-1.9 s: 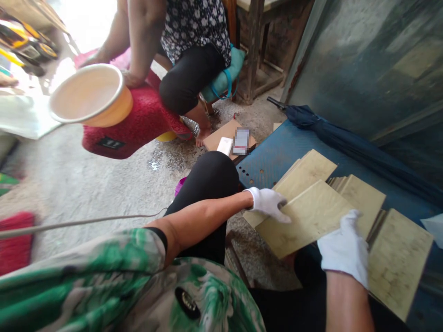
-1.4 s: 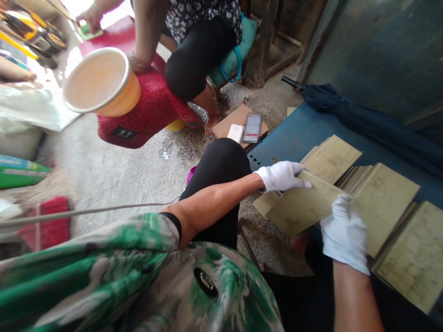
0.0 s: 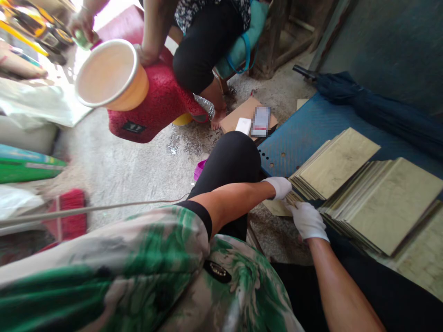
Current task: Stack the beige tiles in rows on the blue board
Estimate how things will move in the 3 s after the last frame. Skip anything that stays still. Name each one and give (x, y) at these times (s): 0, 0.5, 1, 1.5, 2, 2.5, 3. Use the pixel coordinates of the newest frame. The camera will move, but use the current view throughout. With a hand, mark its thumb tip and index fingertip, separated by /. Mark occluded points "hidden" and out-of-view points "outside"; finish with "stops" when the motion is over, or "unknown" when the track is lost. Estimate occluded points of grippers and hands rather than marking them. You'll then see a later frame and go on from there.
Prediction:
left hand: (284, 199)/(284, 195) (282, 199)/(281, 192) (282, 195)/(282, 192) (286, 197)/(283, 193) (308, 172)/(304, 169) unknown

